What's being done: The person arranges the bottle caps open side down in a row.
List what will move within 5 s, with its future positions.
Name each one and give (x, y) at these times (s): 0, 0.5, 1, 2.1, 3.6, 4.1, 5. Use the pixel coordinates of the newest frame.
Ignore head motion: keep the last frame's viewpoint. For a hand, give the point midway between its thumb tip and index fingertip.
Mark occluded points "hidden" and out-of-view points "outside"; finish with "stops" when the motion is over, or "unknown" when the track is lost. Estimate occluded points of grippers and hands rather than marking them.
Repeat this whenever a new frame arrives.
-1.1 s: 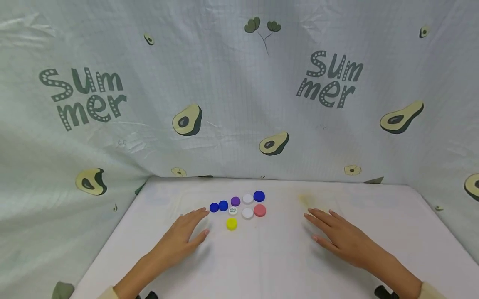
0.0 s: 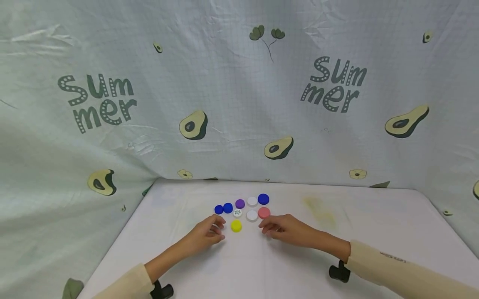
yellow bottle cap: (237, 226) (237, 226) (237, 226) (256, 220) (286, 202) (295, 197) (299, 193)
left hand: (222, 230) (225, 230) (230, 228) (250, 221) (279, 202) (288, 198) (292, 194)
right hand: (260, 231) (240, 228) (238, 227) (254, 223) (285, 201) (295, 195) (298, 195)

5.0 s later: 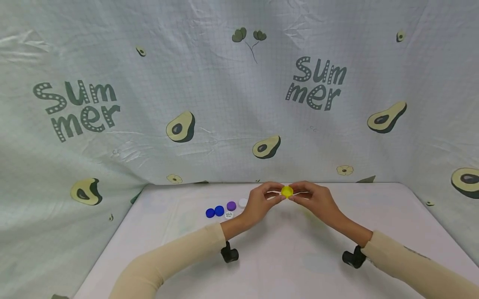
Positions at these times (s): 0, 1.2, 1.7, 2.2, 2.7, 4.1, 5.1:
left hand: (282, 192) (279, 192) (279, 194) (279, 195) (277, 197) (257, 201) (248, 216)
right hand: (287, 194) (284, 194) (283, 194) (283, 196) (282, 198) (276, 207) (258, 211)

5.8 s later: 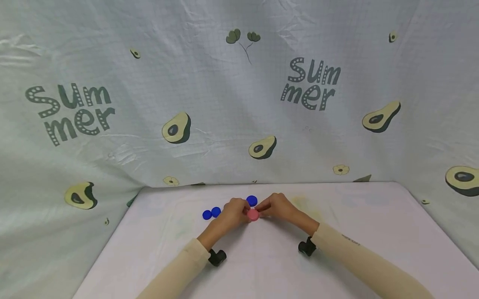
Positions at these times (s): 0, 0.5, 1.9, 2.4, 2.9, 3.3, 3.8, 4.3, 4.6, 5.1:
pink bottle cap: (253, 214) (253, 214) (257, 210) (261, 205) (266, 200) (269, 201) (274, 202) (287, 204) (296, 201) (313, 202)
left hand: (248, 216) (248, 216) (251, 209) (255, 205) (261, 201) (264, 201) (268, 204) (282, 204) (289, 201) (305, 201)
right hand: (254, 212) (254, 215) (258, 210) (261, 206) (267, 202) (270, 202) (275, 204) (289, 207) (299, 205) (311, 197)

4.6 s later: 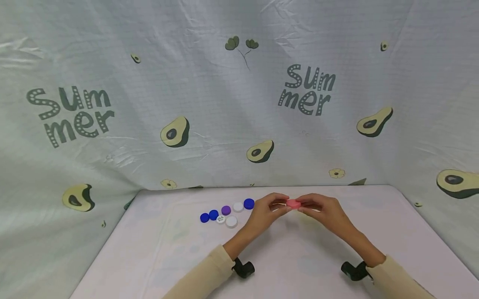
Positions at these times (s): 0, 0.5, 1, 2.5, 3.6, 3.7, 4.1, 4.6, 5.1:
pink bottle cap: (293, 203) (310, 204) (314, 203) (304, 195) (291, 199) (290, 198) stops
left hand: (287, 204) (302, 203) (310, 204) (299, 195) (286, 197) (285, 197) (283, 196) (282, 200) (283, 201)
right hand: (296, 207) (308, 199) (310, 198) (303, 197) (291, 199) (289, 199) (287, 199) stops

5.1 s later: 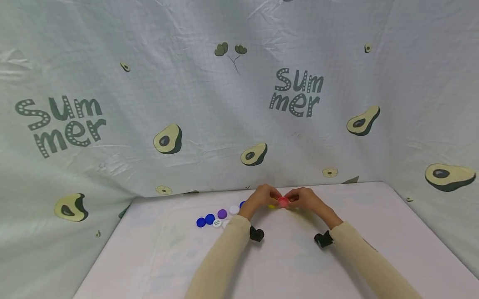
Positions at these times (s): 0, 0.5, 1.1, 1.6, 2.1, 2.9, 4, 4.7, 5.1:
plain white bottle cap: (225, 224) (225, 224) (225, 224) (225, 224) (225, 224) (228, 224) (228, 218) (235, 206) (241, 203)
left hand: (278, 202) (277, 204) (259, 195) (228, 213) (218, 222) (223, 226) (223, 219) (230, 207) (236, 204)
right hand: (282, 203) (281, 205) (277, 201) (257, 216) (239, 226) (230, 226) (228, 219) (235, 207) (241, 204)

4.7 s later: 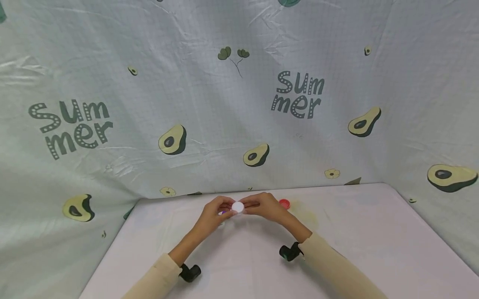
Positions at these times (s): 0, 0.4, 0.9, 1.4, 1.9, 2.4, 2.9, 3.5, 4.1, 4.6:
plain white bottle cap: (238, 207) (243, 203) (244, 201) (248, 203) (251, 204) (257, 201) (263, 198) (265, 198) (273, 200) (291, 201)
left hand: (232, 208) (239, 205) (238, 202) (243, 205) (246, 205) (250, 203) (256, 199) (261, 199) (268, 202) (287, 204)
right hand: (238, 208) (244, 204) (244, 202) (249, 204) (250, 205) (256, 203) (264, 200) (266, 197) (274, 202) (292, 203)

